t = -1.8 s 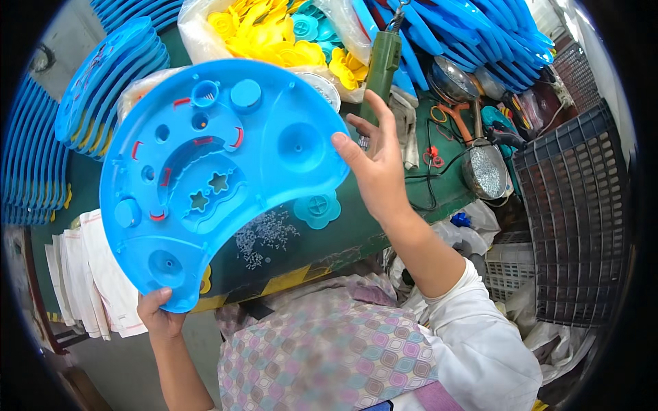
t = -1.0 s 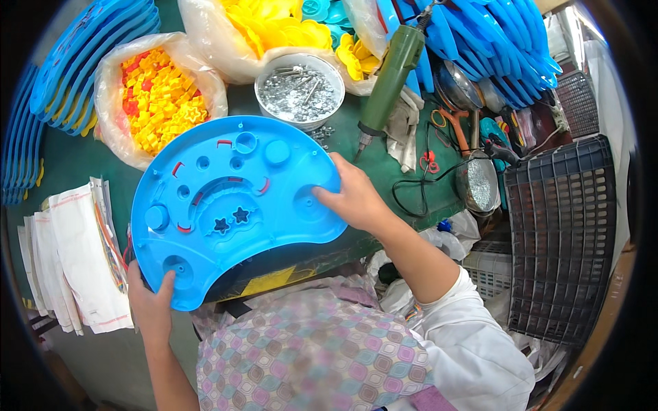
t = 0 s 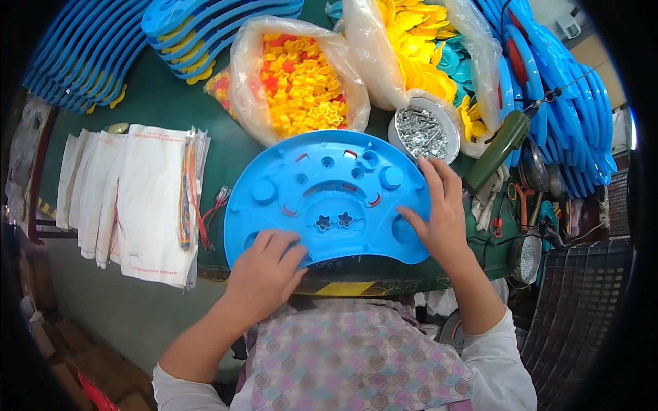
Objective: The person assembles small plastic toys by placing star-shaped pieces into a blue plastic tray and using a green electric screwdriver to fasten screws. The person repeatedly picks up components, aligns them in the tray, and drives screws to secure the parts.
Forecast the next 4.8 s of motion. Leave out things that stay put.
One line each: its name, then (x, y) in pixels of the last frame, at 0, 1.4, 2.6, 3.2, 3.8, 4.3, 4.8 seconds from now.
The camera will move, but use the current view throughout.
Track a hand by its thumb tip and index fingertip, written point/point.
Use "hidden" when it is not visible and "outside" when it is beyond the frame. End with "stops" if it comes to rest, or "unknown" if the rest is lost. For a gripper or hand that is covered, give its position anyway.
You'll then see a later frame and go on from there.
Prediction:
left hand: (305, 275)/(304, 253) (321, 228)/(327, 214) (313, 262)/(312, 260) (331, 266)/(341, 246) (337, 273)/(341, 260) (318, 227)/(320, 220) (199, 191)/(190, 190)
right hand: (404, 208)/(422, 159) (345, 234)/(347, 226) (351, 258)/(354, 251) (353, 217)/(349, 212) (350, 215)/(349, 210) (333, 228)/(332, 212) (331, 232)/(330, 222)

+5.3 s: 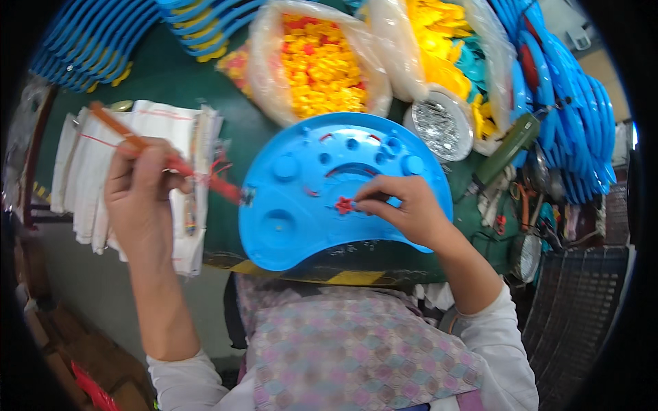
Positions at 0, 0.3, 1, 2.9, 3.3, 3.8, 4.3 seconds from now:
brown circuit strip with wires and speaker: (144, 144) (248, 173) (312, 185) (343, 196) stops
pleated white sheet: (129, 185) (129, 185) (129, 185) (141, 176) (144, 180) stops
bundle of red wires and circuit strips: hidden hidden hidden (124, 194) (124, 194) (120, 196) (144, 221)
left hand: (150, 146)/(155, 146) (259, 189)/(256, 186) (304, 206)/(289, 173) (185, 233)/(154, 203) (197, 231)/(168, 201) (118, 200)/(104, 192) (107, 191)/(102, 189)
right hand: (361, 207)/(357, 201) (349, 211)/(347, 205) (344, 207)/(349, 201) (204, 133)/(216, 105) (186, 139)/(188, 104) (139, 190)/(134, 183) (165, 231)/(151, 217)

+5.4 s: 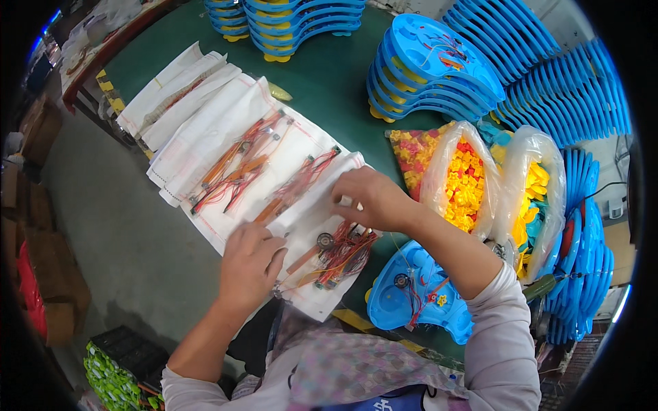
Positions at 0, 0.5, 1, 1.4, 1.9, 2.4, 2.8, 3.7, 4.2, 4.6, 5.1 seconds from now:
green electric screwdriver: (538, 288) (538, 288) (538, 288) (538, 288) (538, 288) (525, 293) (530, 291) (522, 349) (527, 344) (526, 326) (533, 324)
pleated white sheet: (245, 175) (253, 182) (273, 183) (288, 191) stops
left hand: (281, 256)/(279, 243) (290, 268)/(293, 247) (348, 279)/(354, 271) (416, 279)/(421, 273) (436, 278)/(426, 271) (427, 280)/(423, 274) (436, 290)/(434, 284) (422, 296)/(428, 290) (423, 302)/(432, 298) (423, 311)/(429, 304) (423, 308)/(429, 303)
right hand: (336, 211)/(341, 201) (362, 188)/(369, 160) (408, 235)/(410, 227) (403, 326)/(421, 312) (447, 326)/(462, 318) (519, 296)/(527, 294) (521, 292)/(522, 286) (487, 381)/(483, 321) (517, 386)/(525, 319) (516, 366)/(517, 299) (519, 359)/(507, 294)

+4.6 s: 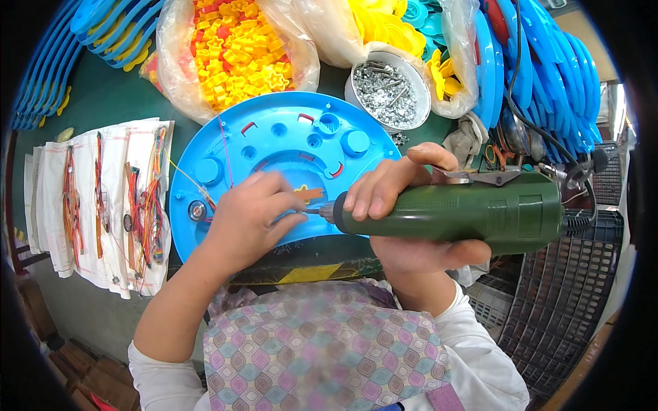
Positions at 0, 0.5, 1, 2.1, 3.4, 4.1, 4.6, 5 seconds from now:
brown circuit strip with wires and speaker: (296, 197) (297, 196) (297, 196) (292, 195) (277, 199) (287, 200) stops
green electric screwdriver: (447, 213) (447, 216) (461, 196) (441, 177) (396, 199) (358, 186) (460, 193) (461, 206)
left hand: (297, 221)/(297, 208) (295, 217)/(297, 207) (292, 208)/(289, 201) (288, 206)/(291, 192) (269, 200)/(270, 174) (262, 202)/(268, 180) (292, 227)/(296, 218) (292, 263)/(307, 250)
right hand: (500, 277)/(420, 135) (487, 287)/(386, 134) (477, 253)/(391, 122) (479, 251)/(364, 105) (417, 265)/(313, 124) (358, 276)/(264, 123) (526, 257)/(410, 107) (526, 265)/(427, 116)

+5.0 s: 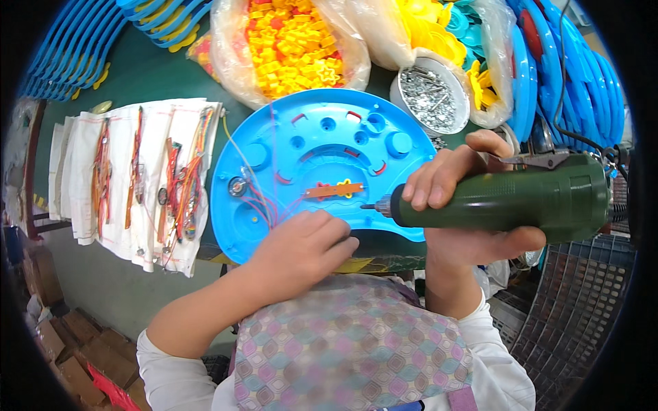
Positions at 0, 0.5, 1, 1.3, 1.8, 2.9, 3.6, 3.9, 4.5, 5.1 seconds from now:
green electric screwdriver: (499, 199) (499, 195) (529, 195) (538, 184) (522, 172) (535, 221) (517, 217) (511, 220) (529, 233) (341, 208)
left hand: (327, 251)/(344, 239) (255, 196)/(257, 176) (370, 130)/(372, 115) (359, 137)/(369, 118) (354, 142)/(377, 124) (399, 212)/(402, 200) (384, 209)/(394, 196) (386, 216)/(393, 203) (373, 224)/(371, 211) (241, 227)/(229, 219)
right hand: (549, 264)/(473, 120) (553, 247)/(459, 115) (561, 235)/(505, 140) (566, 225)/(530, 136) (530, 182)/(501, 131) (550, 282)/(525, 167) (517, 264)/(481, 168) (497, 256)/(442, 175) (553, 301)/(521, 162) (338, 285)/(277, 133)

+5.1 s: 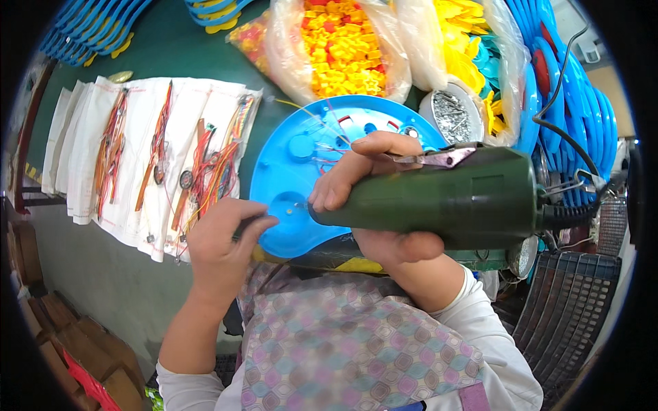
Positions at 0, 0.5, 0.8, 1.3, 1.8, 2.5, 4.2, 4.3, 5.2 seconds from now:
green electric screwdriver: (427, 199) (388, 191) (372, 199) (484, 253) (481, 259) (495, 259) (502, 200) (499, 198) (557, 204)
left hand: (273, 222)/(263, 212) (270, 230)/(268, 222) (276, 227)/(279, 217) (315, 240)/(323, 228) (339, 268)/(345, 263) (358, 250)/(365, 237) (350, 201)/(357, 193) (349, 200)/(357, 192) (445, 168)/(446, 164)
right hand: (447, 256)/(346, 130) (393, 254)/(318, 146) (350, 268)/(287, 171) (498, 301)/(425, 215) (496, 304)/(448, 210) (508, 314)/(480, 214) (512, 240)/(445, 143) (503, 240)/(437, 141) (575, 231)/(553, 158)

